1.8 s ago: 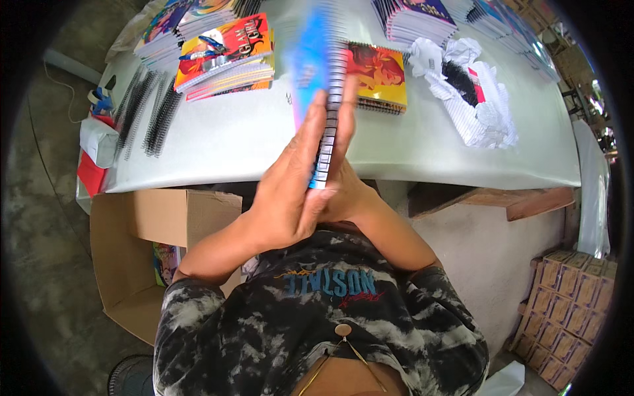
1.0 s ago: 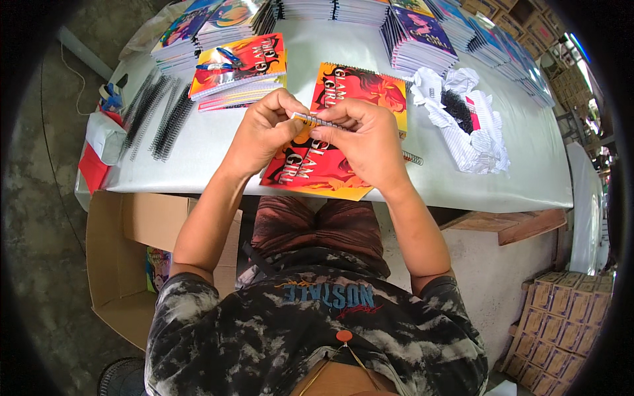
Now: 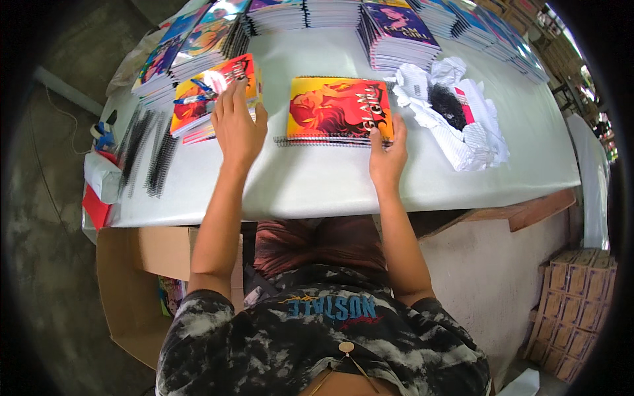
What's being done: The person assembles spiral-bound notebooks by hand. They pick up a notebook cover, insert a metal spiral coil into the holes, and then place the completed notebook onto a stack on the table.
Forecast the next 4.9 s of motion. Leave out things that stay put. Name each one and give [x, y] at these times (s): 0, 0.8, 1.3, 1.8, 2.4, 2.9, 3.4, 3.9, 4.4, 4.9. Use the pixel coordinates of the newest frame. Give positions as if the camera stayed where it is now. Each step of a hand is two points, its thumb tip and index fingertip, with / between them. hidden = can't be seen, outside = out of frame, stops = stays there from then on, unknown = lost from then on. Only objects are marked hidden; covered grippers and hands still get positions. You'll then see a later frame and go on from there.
red and yellow Glam Girl notebook: [206, 92] [283, 164] [307, 166] [315, 157] [312, 157] [311, 159] [303, 166] [300, 180] [281, 203] [274, 202]
black metal spiral coil: hidden hidden [148, 158] [194, 175] [219, 142] [209, 136] [228, 141] [226, 144] [218, 181] [176, 183]
left hand: [258, 100]/[245, 84] [204, 163]/[202, 155] [146, 159]/[140, 161] [154, 155]/[169, 150] [220, 143]/[229, 165] [226, 137]/[225, 116] [232, 146]/[230, 130] [273, 234]/[267, 183] [234, 193]/[166, 151] [238, 194]/[154, 170]
right hand: [375, 129]/[396, 115] [316, 174]/[314, 167] [341, 167]/[341, 151] [351, 164]/[347, 145] [346, 162]/[341, 144] [345, 166]/[339, 149] [337, 176]/[326, 158] [327, 195]/[321, 175] [301, 214]/[292, 197] [298, 215]/[287, 197]

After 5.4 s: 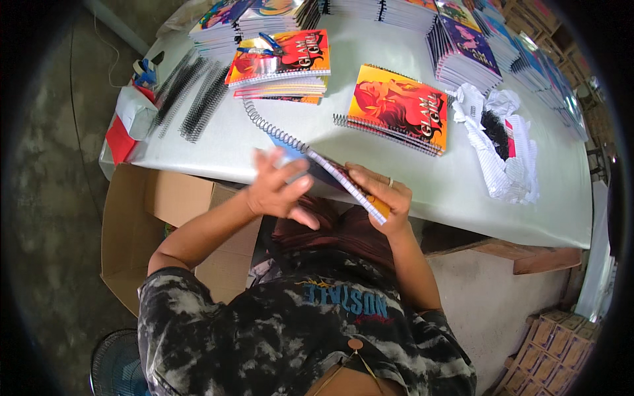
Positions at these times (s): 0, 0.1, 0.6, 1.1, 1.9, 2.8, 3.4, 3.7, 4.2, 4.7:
red and yellow Glam Girl notebook: [337, 178] [322, 179] [320, 176] [337, 159] [319, 183] [335, 190] [355, 218] [363, 206] [376, 204] [380, 209]
black metal spiral coil: [272, 130] [270, 143] [306, 131] [256, 97] [301, 164] [323, 177] [380, 166] [383, 177] [401, 199] [403, 204]
left hand: [308, 213]/[291, 157] [303, 197]/[254, 129] [336, 133]/[312, 118] [331, 117]/[310, 119] [328, 207]/[307, 144] [360, 218]/[333, 152] [344, 164]/[344, 150] [355, 168]/[355, 163] [366, 197]/[368, 185] [369, 200]/[370, 191]
right hand: [353, 191]/[354, 171] [347, 197]/[344, 176] [356, 176]/[350, 154] [351, 172]/[350, 147] [338, 189]/[333, 163] [328, 186]/[325, 156] [366, 168]/[363, 141] [368, 186]/[371, 172] [389, 201]/[393, 185] [389, 205]/[394, 188]

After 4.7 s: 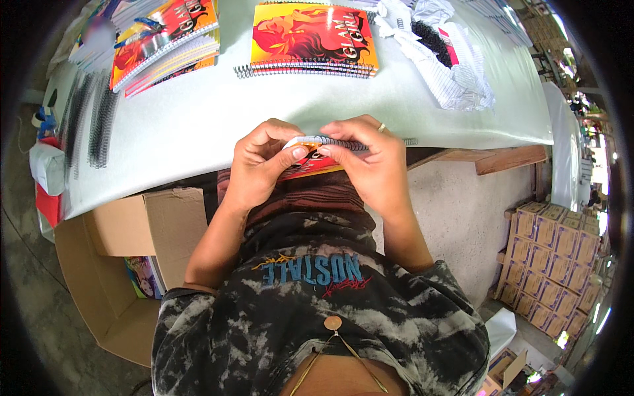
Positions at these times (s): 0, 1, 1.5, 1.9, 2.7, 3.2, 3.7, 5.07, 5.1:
red and yellow Glam Girl notebook: [319, 158] [326, 194] [292, 179] [314, 188] [312, 172] [309, 169] [311, 172] [304, 176] [303, 180]
black metal spiral coil: [345, 144] [368, 201] [342, 186] [343, 175] [346, 147] [330, 148] [326, 152] stops
left hand: [303, 151]/[300, 141] [315, 191]/[312, 185] [290, 178]/[287, 173] [303, 188]/[307, 181] [299, 150]/[300, 141] [297, 156]/[298, 145] [299, 162]/[298, 151] [293, 151]/[296, 140] [292, 153]/[295, 142]
right hand: [328, 150]/[328, 129] [336, 159]/[306, 143] [295, 200]/[293, 153] [297, 215]/[294, 130] [328, 145]/[327, 127] [322, 162]/[325, 147] [328, 147]/[324, 128] [310, 158]/[312, 144] [308, 161]/[311, 146]

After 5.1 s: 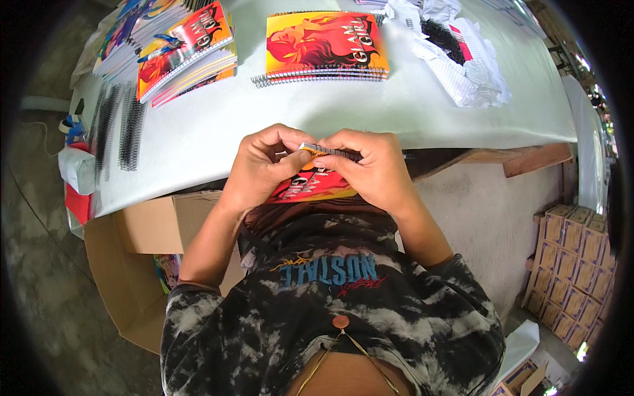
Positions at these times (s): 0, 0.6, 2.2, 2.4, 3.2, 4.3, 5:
red and yellow Glam Girl notebook: [317, 178] outside [322, 33] stops
black metal spiral coil: [342, 153] [337, 5] [317, 1] stops
left hand: [308, 153]/[310, 143] outside unknown
right hand: [322, 160]/[325, 146] [432, 1]/outside unknown

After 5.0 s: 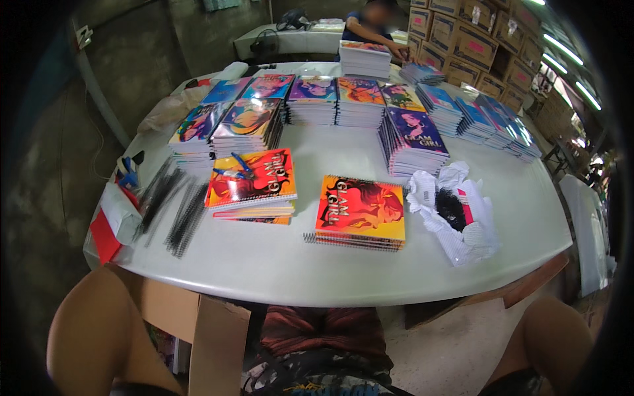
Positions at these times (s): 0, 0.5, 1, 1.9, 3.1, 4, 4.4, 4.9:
red and yellow Glam Girl notebook: [251, 178] [252, 177] [313, 269] [327, 253] [340, 250] [336, 261] [331, 270] [311, 287]
black metal spiral coil: hidden hidden hidden hidden [277, 221] [278, 233] [282, 244] [252, 251]
left hand: [189, 306]/[186, 252] [246, 200]/[249, 185] [292, 279]/[311, 266] [286, 257]/[286, 240] [271, 223]/[270, 232] [275, 241]/[281, 222] [279, 247]/[284, 227] [302, 265]/[267, 238]

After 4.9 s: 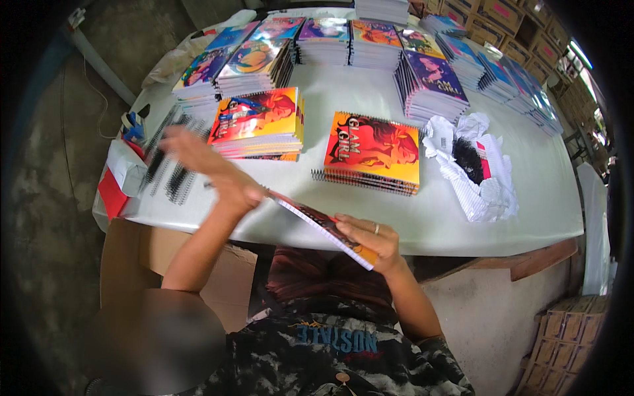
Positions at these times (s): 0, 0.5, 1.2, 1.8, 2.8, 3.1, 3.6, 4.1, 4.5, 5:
red and yellow Glam Girl notebook: [319, 226] [332, 227] [322, 232] [323, 230] [328, 214] [317, 219] [309, 212] [281, 193] [351, 243] [345, 237]
black metal spiral coil: [260, 188] [255, 171] [287, 207] [295, 211] [310, 195] [302, 211] [287, 190] [277, 184] [344, 203] [370, 205]
left hand: [313, 205]/[276, 173] [315, 251]/[292, 198] [301, 233]/[252, 168] [300, 210]/[248, 134] [322, 179]/[282, 112] [319, 219]/[298, 162] [323, 294]/[334, 247] [334, 267]/[335, 211] [315, 215]/[313, 190] [331, 195]/[339, 188]
right hand: [345, 242]/[341, 223] [352, 236]/[351, 219] [335, 243]/[331, 226] [334, 235]/[328, 218] [349, 222]/[341, 200] [335, 237]/[326, 217] [338, 231]/[331, 207] [331, 235]/[324, 208] [336, 235]/[348, 182] [351, 207]/[353, 204]

